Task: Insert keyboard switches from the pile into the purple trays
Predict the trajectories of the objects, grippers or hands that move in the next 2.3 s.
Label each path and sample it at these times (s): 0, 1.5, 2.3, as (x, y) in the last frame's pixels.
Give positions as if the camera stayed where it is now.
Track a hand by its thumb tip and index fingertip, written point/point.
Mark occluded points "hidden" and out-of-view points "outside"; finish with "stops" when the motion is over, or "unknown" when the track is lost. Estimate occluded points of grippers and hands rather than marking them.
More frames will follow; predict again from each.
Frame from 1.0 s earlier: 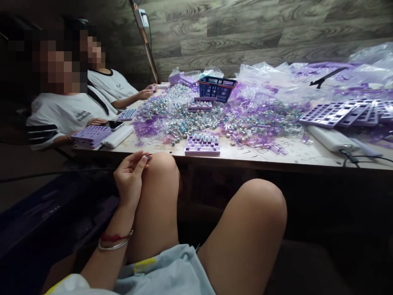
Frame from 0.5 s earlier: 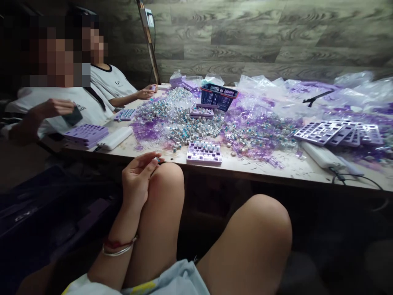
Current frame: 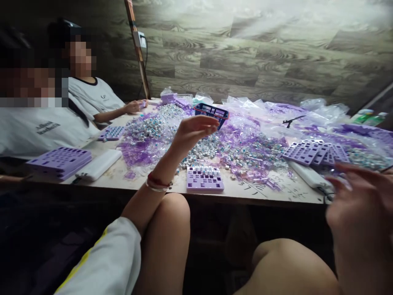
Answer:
small keyboard switch: (215, 127) (208, 167) (207, 162)
left hand: (218, 131)/(219, 123) (207, 168)/(211, 168) (208, 163)/(206, 161)
right hand: (338, 207)/(330, 203) (230, 164)/(228, 161) (209, 163)/(208, 162)

